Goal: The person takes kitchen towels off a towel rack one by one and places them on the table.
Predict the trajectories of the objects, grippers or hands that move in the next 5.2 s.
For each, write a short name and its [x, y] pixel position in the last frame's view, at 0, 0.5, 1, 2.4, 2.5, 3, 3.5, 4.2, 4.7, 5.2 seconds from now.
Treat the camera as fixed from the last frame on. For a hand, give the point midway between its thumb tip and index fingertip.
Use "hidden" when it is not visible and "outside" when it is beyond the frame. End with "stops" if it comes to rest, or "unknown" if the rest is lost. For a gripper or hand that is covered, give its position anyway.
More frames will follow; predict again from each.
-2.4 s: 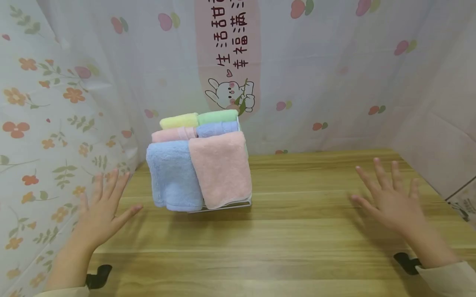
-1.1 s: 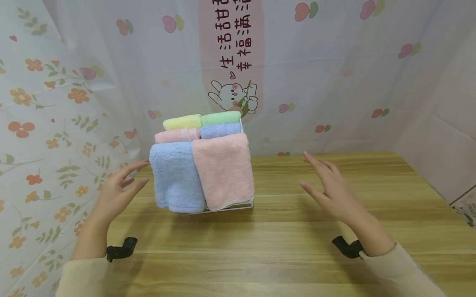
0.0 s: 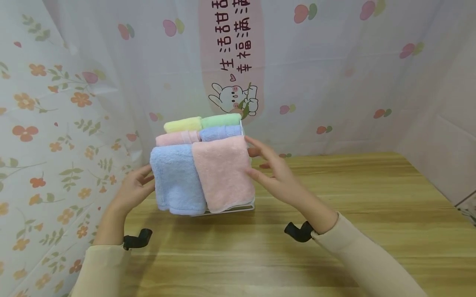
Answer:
pink folded towel: [225, 173] [224, 174] [226, 173] [237, 127] [240, 119] [257, 108] [284, 106] [294, 129] [291, 160] [283, 175]
right hand: [247, 153] [232, 145] [232, 150] [255, 116] [260, 110] [285, 98] [306, 93] [311, 114] [299, 142] [287, 155]

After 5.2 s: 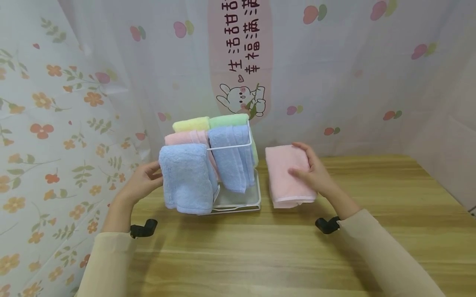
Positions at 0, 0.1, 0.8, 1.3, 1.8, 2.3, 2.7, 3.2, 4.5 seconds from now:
right hand: [294, 156] [291, 157] [283, 159] [286, 163] [288, 172] [293, 173] [288, 172] [261, 174] [208, 160]

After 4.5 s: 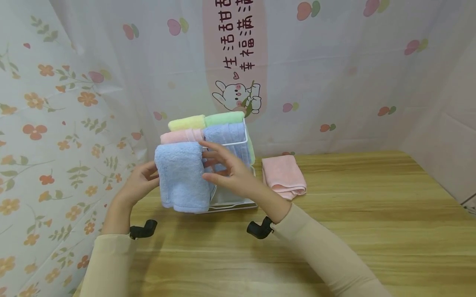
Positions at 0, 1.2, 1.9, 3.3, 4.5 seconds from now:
fluffy light blue towel: [183, 177] [183, 176] [194, 167] [217, 151] [257, 121]
right hand: [204, 159] [187, 155] [201, 149] [228, 134] [284, 107]

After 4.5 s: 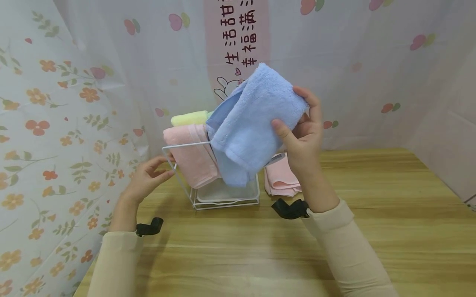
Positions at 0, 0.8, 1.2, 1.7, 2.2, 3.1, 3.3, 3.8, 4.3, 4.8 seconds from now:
fluffy light blue towel: [259, 118] [296, 129] [303, 145] [318, 158] [333, 172] [326, 176] [324, 175] [322, 175] [323, 173] [322, 169]
right hand: [286, 104] [323, 108] [324, 126] [336, 136] [341, 149] [326, 153] [323, 152] [319, 153] [320, 150] [319, 147]

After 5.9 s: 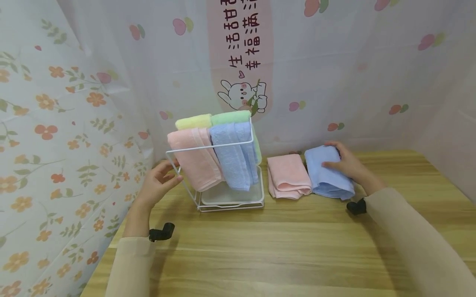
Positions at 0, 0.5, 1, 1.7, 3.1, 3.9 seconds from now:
fluffy light blue towel: [328, 172] [324, 173] [324, 173] [326, 174] [324, 178] [324, 188]
right hand: [326, 154] [325, 156] [334, 165] [333, 162] [323, 175] [316, 153]

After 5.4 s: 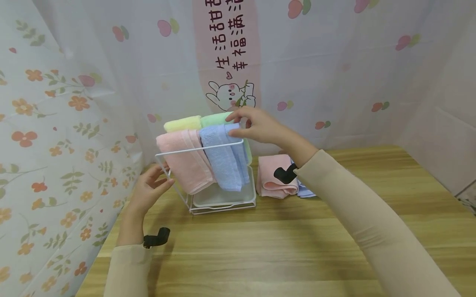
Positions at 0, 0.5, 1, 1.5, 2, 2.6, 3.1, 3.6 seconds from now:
blue towel with woven band: [225, 156] [226, 157] [225, 155] [226, 154] [224, 150] [222, 144] [223, 134] [225, 125]
right hand: [230, 128] [225, 133] [223, 132] [223, 130] [224, 126] [224, 119] [231, 107] [237, 94]

